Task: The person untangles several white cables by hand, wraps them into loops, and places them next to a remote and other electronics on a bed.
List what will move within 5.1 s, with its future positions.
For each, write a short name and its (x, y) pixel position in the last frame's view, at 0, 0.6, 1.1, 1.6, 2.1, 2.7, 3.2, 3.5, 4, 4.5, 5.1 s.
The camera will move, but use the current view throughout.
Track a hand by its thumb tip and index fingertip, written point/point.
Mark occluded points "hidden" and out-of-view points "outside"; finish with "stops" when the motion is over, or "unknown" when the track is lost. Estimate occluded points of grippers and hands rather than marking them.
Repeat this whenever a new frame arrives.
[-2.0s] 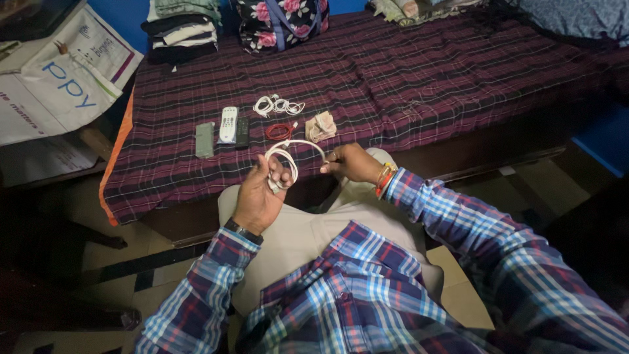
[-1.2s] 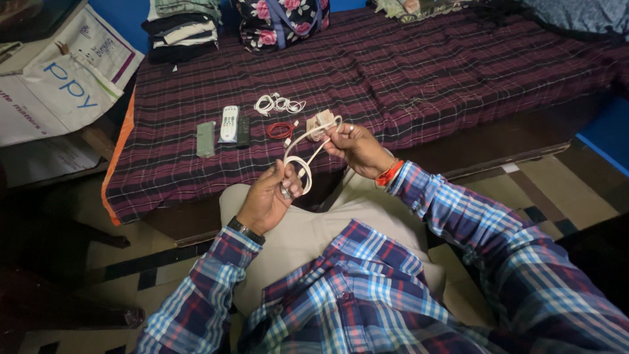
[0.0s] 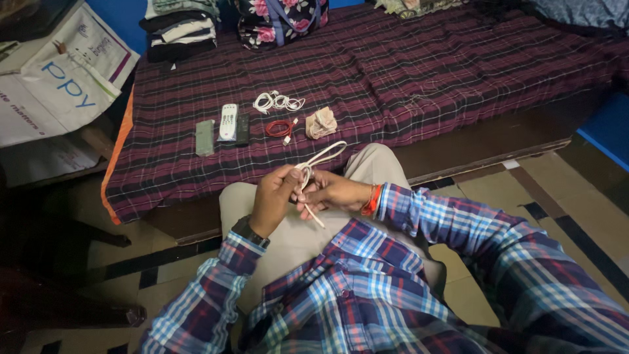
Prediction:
cream-white USB cable: (306, 175) (237, 157) (284, 169) (275, 158) (272, 157) (282, 161) (269, 156) (269, 151) (281, 157) (289, 162) (292, 163)
left hand: (297, 172)/(304, 182) (222, 151)/(238, 159) (264, 158)/(278, 166) (260, 158)/(274, 162) (257, 159)/(269, 158) (262, 161)/(277, 164) (246, 155)/(261, 159) (247, 154)/(262, 154) (261, 157)/(275, 161) (267, 160)/(282, 165) (272, 161)/(286, 167)
right hand: (300, 197)/(295, 195) (325, 191)/(317, 188) (303, 226)/(292, 211) (300, 192)/(293, 191) (310, 166)/(311, 169) (307, 172)/(295, 180) (314, 192)/(312, 194) (319, 157)/(304, 159) (321, 152)/(304, 150) (309, 169)/(297, 168) (310, 177)/(302, 168)

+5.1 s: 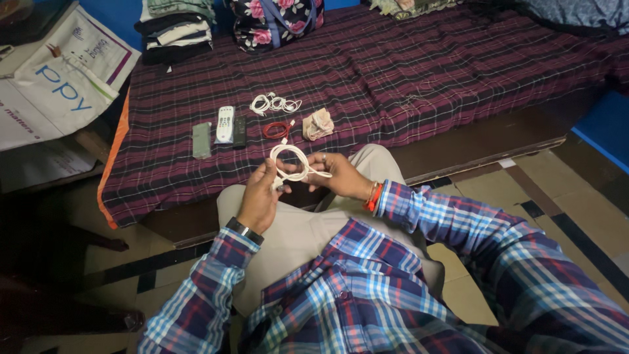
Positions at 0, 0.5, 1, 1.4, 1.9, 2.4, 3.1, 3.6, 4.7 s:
cream-white USB cable: (289, 163) (281, 161) (291, 167) (295, 175) (298, 182) (300, 185) (300, 184) (302, 186) (306, 185)
left hand: (269, 161)/(283, 167) (262, 157)/(278, 166) (286, 167)/(289, 165) (287, 169)/(290, 167) (292, 174)/(292, 178) (292, 175)/(297, 184) (293, 176)/(303, 181) (295, 179)/(306, 183) (298, 179)/(305, 181)
right hand: (307, 177)/(299, 168) (304, 193)/(302, 167) (301, 192)/(297, 182) (311, 170)/(307, 167) (328, 145)/(326, 143) (331, 137)/(332, 132) (306, 184)/(296, 155) (307, 182)/(299, 160) (313, 180)/(308, 184)

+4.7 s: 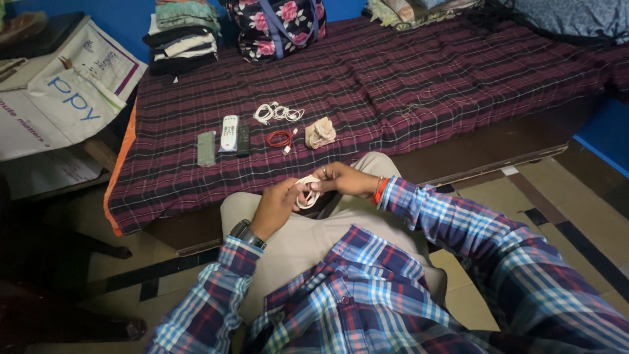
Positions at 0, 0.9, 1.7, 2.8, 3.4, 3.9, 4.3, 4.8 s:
cream-white USB cable: (308, 191) (312, 193) (303, 179) (299, 176) (293, 172) (305, 171) (293, 175) (287, 179)
left hand: (300, 185)/(307, 187) (301, 183)/(308, 190) (290, 175)/(300, 177) (282, 172)/(296, 176) (274, 170)/(290, 172) (287, 171)/(298, 163) (286, 175)/(295, 168) (275, 168)/(287, 159)
right hand: (314, 186)/(309, 190) (318, 180)/(314, 190) (317, 181)/(307, 172) (314, 169)/(310, 162) (312, 171)/(309, 148) (311, 175)/(308, 164) (311, 187)/(302, 162) (301, 191)/(294, 167)

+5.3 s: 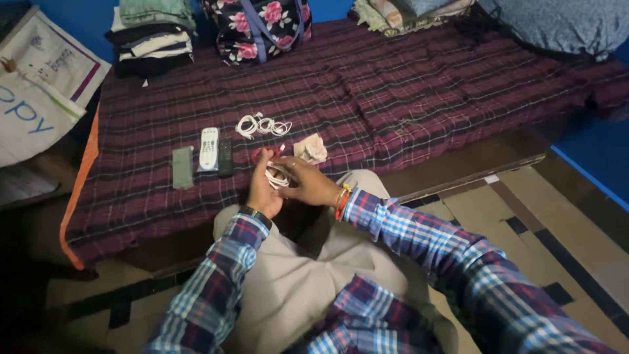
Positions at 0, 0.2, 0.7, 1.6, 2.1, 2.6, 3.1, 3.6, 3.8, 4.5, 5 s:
cream-white USB cable: (278, 176) (275, 169) (269, 149) (259, 150) (271, 153) (281, 153) (283, 135) (282, 129) (282, 128) (274, 119) (297, 108)
coiled red cable: (261, 154) (261, 154) (261, 154) (261, 154) (261, 154) (261, 154) (261, 154) (261, 154) (270, 73) (259, 45) (277, 45)
left hand: (263, 153)/(274, 153) (260, 151)/(265, 149) (273, 154)/(275, 150) (248, 143)/(251, 142) (277, 150)/(259, 138) (294, 163)/(281, 140) (294, 140)/(281, 121) (293, 133)/(278, 115) (294, 133)/(276, 114) (285, 119)/(267, 103) (304, 119)/(294, 91)
right hand: (279, 195)/(275, 160) (274, 181)/(270, 163) (275, 163)/(277, 151) (290, 161)/(294, 144) (290, 160)/(293, 143) (289, 157)/(292, 142) (291, 139)/(294, 124) (292, 131)/(294, 115) (292, 129)/(294, 114) (293, 128)/(295, 114) (304, 113)/(296, 110)

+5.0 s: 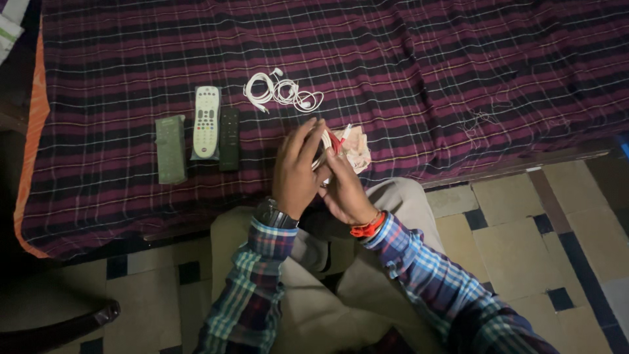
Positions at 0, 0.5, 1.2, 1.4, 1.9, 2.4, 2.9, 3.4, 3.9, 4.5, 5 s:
cream-white USB cable: (323, 146) (316, 151) (282, 143) (272, 141) (273, 142) (296, 144) (307, 138) (346, 89) (383, 86) (392, 91) (392, 91)
coiled red cable: (335, 143) (331, 153) (338, 134) (344, 125) (374, 90) (377, 93) (381, 98) stops
left hand: (330, 160)/(323, 120) (306, 142)/(305, 124) (272, 140)/(267, 124) (264, 136)/(259, 122) (263, 138)/(260, 123) (287, 137)/(281, 125) (306, 136)/(295, 120) (306, 138)/(296, 119) (305, 141)/(296, 125) (309, 145)/(300, 129) (301, 142)/(295, 132)
right hand: (332, 150)/(318, 133) (349, 138)/(321, 130) (370, 122)/(345, 103) (376, 114)/(352, 92) (372, 97)/(378, 73) (362, 108)/(374, 66) (309, 173)/(307, 114) (350, 111)/(356, 59) (376, 112)/(392, 79) (327, 123)/(328, 95) (287, 115)/(265, 89)

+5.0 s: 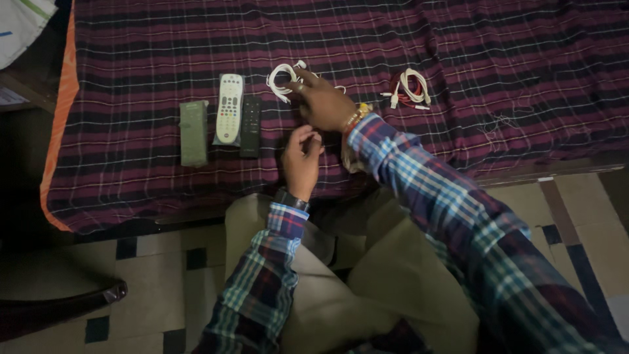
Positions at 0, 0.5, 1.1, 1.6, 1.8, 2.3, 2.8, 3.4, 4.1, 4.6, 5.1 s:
coiled bright white cable: (281, 80) (283, 97) (292, 108) (290, 131) (282, 128) (292, 121) (305, 131) (305, 138) (316, 140) (322, 145) (321, 136)
small peach cloth: (351, 157) (351, 157) (351, 157) (351, 157) (351, 157) (363, 155) (362, 156) (345, 152) (345, 151) (359, 143) (360, 141)
left hand: (318, 136)/(312, 126) (312, 141)/(312, 138) (270, 125)/(247, 108) (270, 126)/(289, 137) (263, 127)/(280, 127) (294, 131)/(299, 127) (309, 133)/(304, 137) (293, 127)/(312, 119) (295, 126)/(314, 128) (321, 134)/(314, 132) (333, 145)/(333, 140)
right hand: (305, 109)/(286, 83) (284, 117)/(284, 104) (310, 114)/(299, 104) (314, 113)/(313, 99) (345, 63)/(353, 40) (357, 140)/(358, 126) (356, 152)/(356, 126) (339, 154)/(327, 126) (348, 140)/(345, 124) (344, 140)/(345, 135) (342, 144)/(343, 138)

